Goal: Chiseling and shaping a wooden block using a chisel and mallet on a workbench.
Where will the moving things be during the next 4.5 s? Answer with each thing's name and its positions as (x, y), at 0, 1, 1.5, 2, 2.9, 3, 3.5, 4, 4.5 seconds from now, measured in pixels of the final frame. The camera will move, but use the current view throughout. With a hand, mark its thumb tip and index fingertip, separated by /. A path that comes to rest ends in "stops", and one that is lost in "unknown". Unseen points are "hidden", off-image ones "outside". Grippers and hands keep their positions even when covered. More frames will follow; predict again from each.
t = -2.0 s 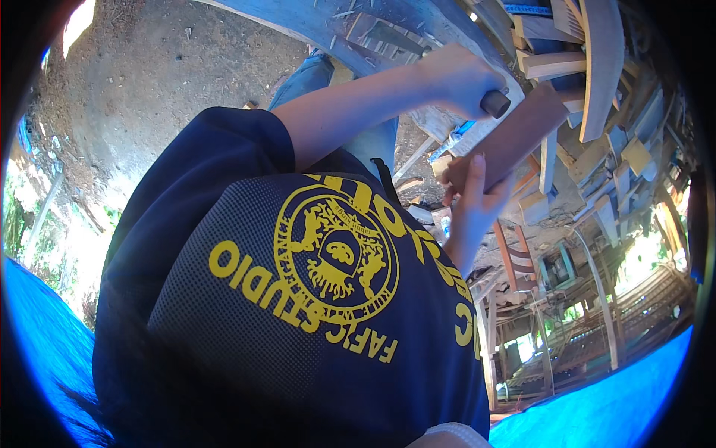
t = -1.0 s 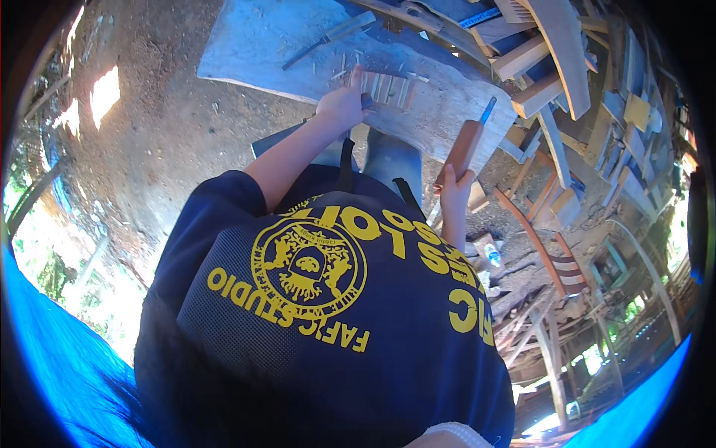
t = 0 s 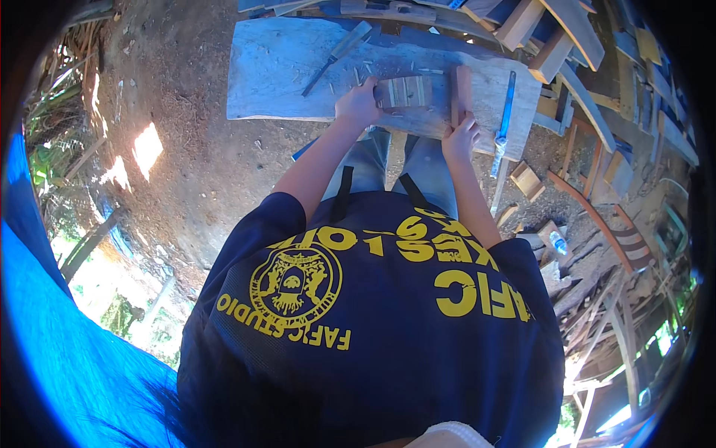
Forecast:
wide chisel with brown wooden handle: (309, 148) (310, 132) (311, 124) (322, 122) (340, 119) (341, 122) (342, 111) (338, 115) (351, 91)
left hand: (383, 109)/(373, 80) (386, 113)/(373, 86) (387, 108)/(377, 83) (388, 110)/(377, 84) (386, 111)/(386, 86) (386, 107)/(389, 79) (390, 101)/(390, 82) (395, 112)/(384, 92) (358, 90)/(349, 71)
right hand: (449, 127)/(469, 112) (413, 104)/(416, 73) (407, 103)/(402, 75) (407, 105)/(401, 75) (410, 107)/(399, 79) (403, 112)/(399, 77) (407, 108)/(401, 80) (407, 102)/(401, 79) (446, 100)/(458, 76)

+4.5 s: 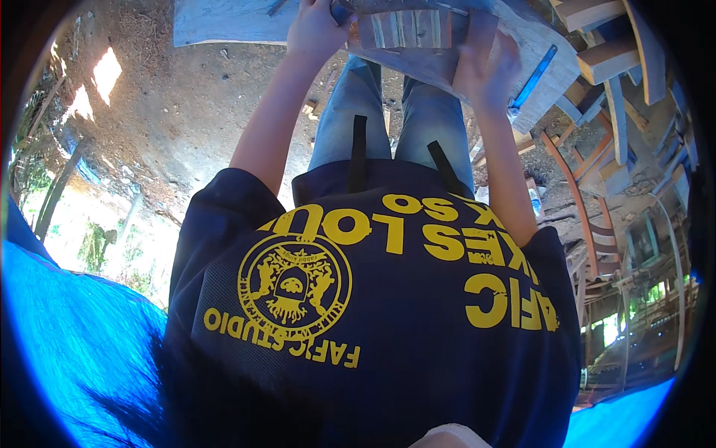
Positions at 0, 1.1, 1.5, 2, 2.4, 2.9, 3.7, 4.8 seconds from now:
wide chisel with brown wooden handle: (339, 13) (324, 6) stops
grooved striped wooden block: (403, 30) (437, 21) (437, 20) (431, 22) (434, 28) (435, 21) (459, 5) (462, 3)
long metal file with cloth-wrapped handle: (530, 84) (515, 65) (444, 55) (426, 47) (430, 47) (465, 41) (538, 81) (440, 6)
left hand: (349, 14)/outside (410, 34)/outside (401, 24)/outside (400, 44)/outside (400, 44)/(390, 0) (406, 38)/outside (427, 26)/outside outside
right hand: (466, 51)/(493, 31) (491, 100)/(497, 95) (439, 87)/(453, 81) (421, 84)/(434, 76) (428, 85)/(436, 82) (442, 87)/(448, 80) (498, 88)/(497, 86) (440, 56)/(444, 44)

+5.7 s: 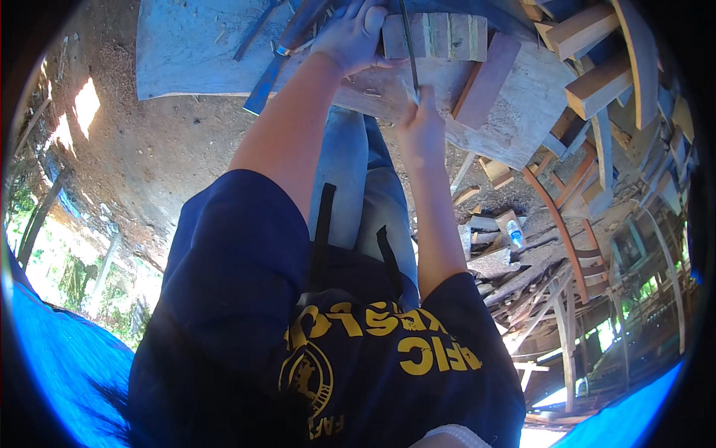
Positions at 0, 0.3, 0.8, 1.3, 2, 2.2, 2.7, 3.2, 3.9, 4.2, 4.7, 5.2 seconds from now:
long metal file with cloth-wrapped handle: (411, 50) (413, 68) (399, 44) (401, 56) (396, 39) (397, 62) (401, 79) (407, 72) (408, 62) (433, 83) (434, 78) (451, 111)
left hand: (373, 34)/(377, 9) (372, 43)/(378, 11) (369, 45)/(370, 6) (367, 42)/(371, 2) (370, 42)/(374, 2) (361, 37)/(365, 2) (372, 45)/(374, 7) (380, 61)/(373, 7) (379, 55)/(378, 4) (381, 60)/(371, 5) (384, 61)/(373, 6) (394, 61)/(377, 4)
right hand: (411, 100)/(415, 85) (412, 121)/(417, 107) (403, 100)/(407, 89) (406, 116)/(412, 101) (400, 102)/(410, 84) (400, 130)/(408, 116) (400, 137)/(405, 125) (402, 127)/(408, 114) (405, 109)/(408, 97) (429, 141)/(430, 130) (426, 131)/(430, 118) (438, 172)/(440, 161)

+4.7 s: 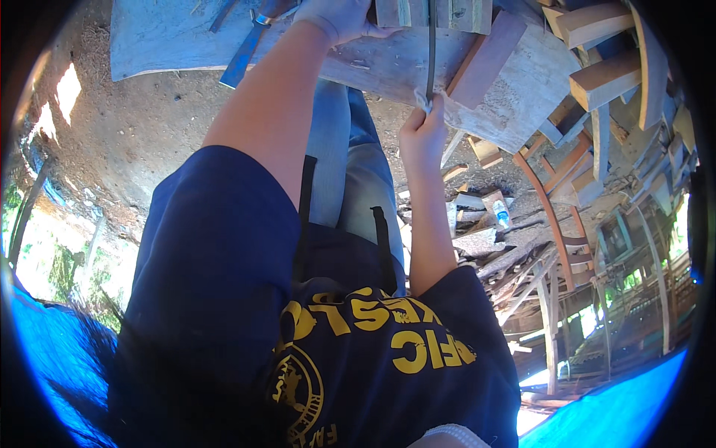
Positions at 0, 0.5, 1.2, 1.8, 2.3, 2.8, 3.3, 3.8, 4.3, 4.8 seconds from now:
long metal file with cloth-wrapped handle: (432, 54) (448, 90) (443, 34) (449, 32) (439, 33) (432, 35) (450, 29) (455, 23) stops
left hand: (378, 33)/outside (389, 33)/outside (388, 35)/outside (387, 29)/outside (388, 32)/outside (384, 35)/outside (388, 32)/outside (377, 16)/outside (373, 24)/outside (387, 28)/outside
right hand: (419, 109)/(425, 95) (430, 153)/(433, 142) (438, 91)/(444, 74) (448, 89)/(454, 73) (430, 72)/(439, 58) (432, 100)/(434, 83) (446, 95)/(449, 81) (443, 89)/(450, 75) (435, 89)/(435, 81) (436, 84)/(432, 77)

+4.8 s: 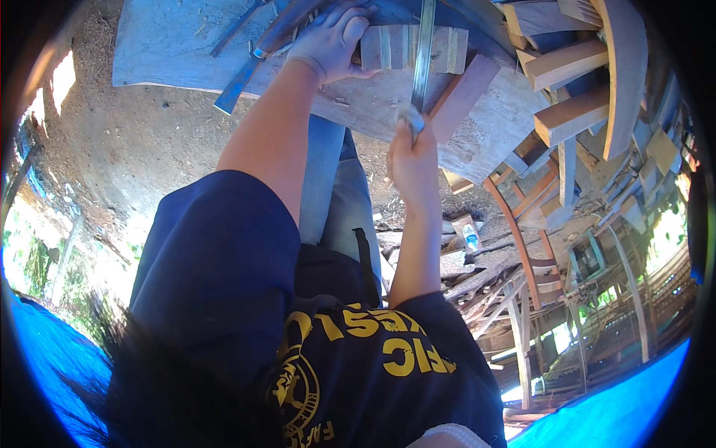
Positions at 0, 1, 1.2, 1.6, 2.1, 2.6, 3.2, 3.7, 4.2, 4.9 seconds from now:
grooved striped wooden block: (414, 49) (414, 51) (414, 49) (417, 52) (399, 44) (404, 43) (404, 40) (407, 45) (412, 52) (409, 44)
long metal file with cloth-wrapped handle: (423, 62) (425, 65) (426, 55) (413, 100) (593, 300) (560, 287) (536, 265) (439, 65) (430, 76) (421, 53)
right hand: (403, 121)/(401, 113) (408, 129)/(405, 120) (410, 120)/(411, 110) (396, 157)/(402, 149) (561, 279)/(509, 296) (550, 272)/(505, 276) (530, 231)/(471, 229) (429, 111)/(433, 109) (419, 125)/(421, 122) (410, 102)/(414, 96)

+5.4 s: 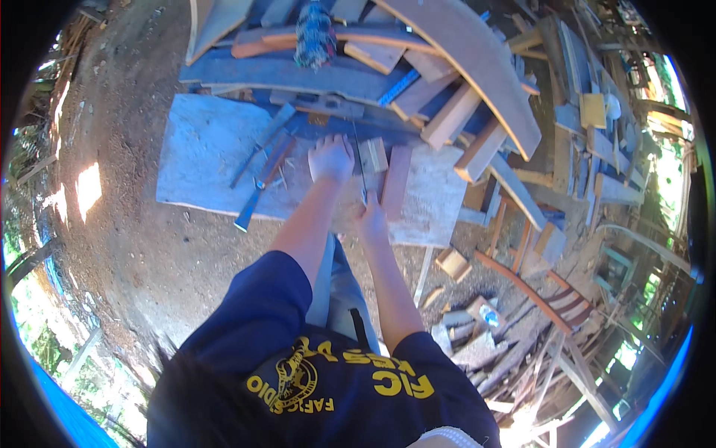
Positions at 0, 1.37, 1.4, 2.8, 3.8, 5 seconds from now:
long metal file with cloth-wrapped handle: (361, 166) (357, 185) (357, 179) (366, 183) (400, 192) (377, 157)
right hand: (362, 202)/(364, 192) (361, 217)/(364, 208) (358, 215)/(362, 205) (369, 217)/(372, 207) (391, 235)/(397, 228) (381, 195)/(383, 183)

